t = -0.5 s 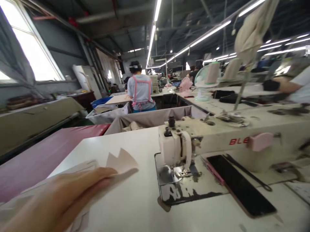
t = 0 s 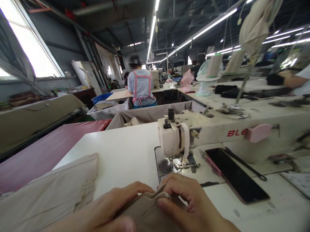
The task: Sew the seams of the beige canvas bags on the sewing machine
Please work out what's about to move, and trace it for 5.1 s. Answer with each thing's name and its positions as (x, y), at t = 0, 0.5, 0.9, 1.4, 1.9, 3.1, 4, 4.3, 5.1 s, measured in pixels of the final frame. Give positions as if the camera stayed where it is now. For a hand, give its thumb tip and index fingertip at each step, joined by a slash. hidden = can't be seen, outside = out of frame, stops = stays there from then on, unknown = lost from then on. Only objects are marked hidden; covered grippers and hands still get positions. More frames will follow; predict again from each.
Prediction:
beige canvas bag panels: (140, 214) (145, 223) (149, 212) (155, 213) (156, 214) (154, 185) (144, 182) (137, 187) (137, 186)
left hand: (141, 216)/(147, 206) (150, 215)/(142, 221) (164, 197)/(162, 206) (168, 197)/(161, 212) (167, 205)/(165, 205) unknown
right hand: (160, 201)/(167, 213) (160, 210)/(163, 223) (170, 202)/(173, 215) (171, 204)/(171, 208) (174, 203)/(174, 213) (180, 172)/(174, 175) (180, 170)/(172, 173) (181, 176)/(174, 174) (177, 190)/(174, 184)

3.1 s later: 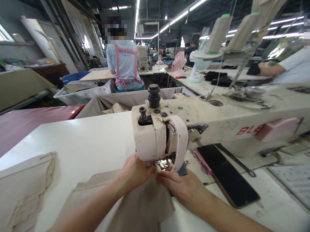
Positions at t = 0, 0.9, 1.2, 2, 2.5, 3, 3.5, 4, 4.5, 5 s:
beige canvas bag panels: (126, 205) (113, 199) (103, 203) (101, 207) (110, 203) (110, 202) (109, 205) stops
right hand: (163, 182)/(157, 183) (164, 178)/(154, 180) (166, 183)/(157, 179) (158, 206)/(156, 193) (161, 212)/(155, 219) (164, 214)/(162, 229) (174, 228)/(161, 224) (168, 216)/(165, 192) (165, 212)/(164, 191) (165, 210)/(163, 190)

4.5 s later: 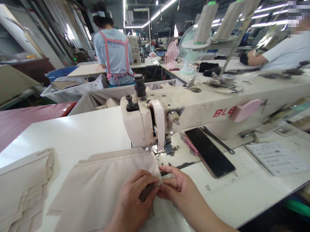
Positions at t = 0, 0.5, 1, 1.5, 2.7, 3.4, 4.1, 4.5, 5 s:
beige canvas bag panels: (108, 184) (106, 185) (107, 186) (108, 185) (106, 180) (106, 159) (138, 186) (134, 184) (134, 185)
left hand: (156, 186)/(160, 185) (155, 184)/(160, 186) (156, 188)/(163, 189) (159, 191)/(164, 189) (145, 161)/(152, 158) (136, 141)/(143, 145) (139, 170)/(144, 160) (156, 160)/(160, 159) (156, 161)/(158, 163)
right hand: (157, 185)/(157, 171) (157, 185)/(156, 171) (157, 187)/(154, 175) (157, 189)/(154, 178) (157, 180)/(152, 182) (163, 168)/(151, 158) (159, 175)/(154, 172) (156, 167)/(154, 168) (158, 166)/(156, 171)

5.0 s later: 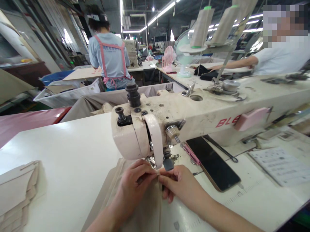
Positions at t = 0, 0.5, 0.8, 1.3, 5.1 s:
left hand: (154, 174)/(157, 176) (155, 172)/(153, 177) (157, 171)/(155, 173) (147, 170)/(147, 175) unknown
right hand: (157, 180)/(155, 186) (160, 182)/(156, 186) (158, 181)/(155, 185) (155, 189)/(152, 175) unknown

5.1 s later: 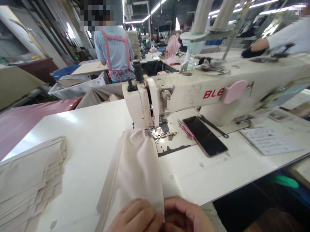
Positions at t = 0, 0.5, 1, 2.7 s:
beige canvas bag panels: hidden (131, 164) (130, 151) (120, 161)

